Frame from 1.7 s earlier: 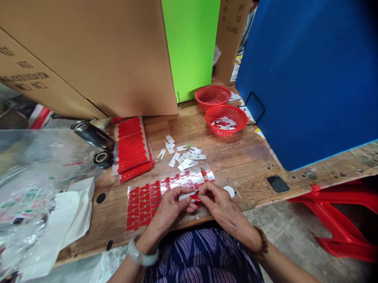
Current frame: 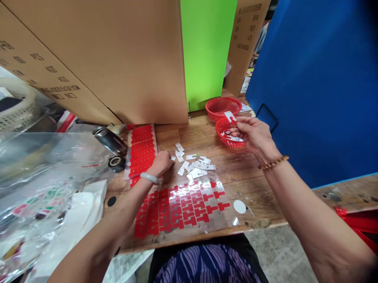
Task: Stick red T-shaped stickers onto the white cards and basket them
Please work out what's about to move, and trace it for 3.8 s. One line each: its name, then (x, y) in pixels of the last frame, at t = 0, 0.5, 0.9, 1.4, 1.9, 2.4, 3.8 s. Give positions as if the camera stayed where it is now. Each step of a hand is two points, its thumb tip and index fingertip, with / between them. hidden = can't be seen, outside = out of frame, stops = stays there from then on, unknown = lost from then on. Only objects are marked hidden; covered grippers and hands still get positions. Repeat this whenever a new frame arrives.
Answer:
small white notched card: hidden (171, 152) (181, 188) (202, 194) (199, 189) (198, 188) (198, 202)
clear sheet of red T-shaped stickers: (181, 208) (181, 208) (179, 209) (195, 209) (198, 206) stops
right hand: (234, 124)/(237, 122) (224, 177)/(221, 177) (220, 203)/(213, 199) (231, 188)/(226, 187) (217, 178)/(214, 180) (216, 179)/(212, 180) (211, 201)/(211, 204)

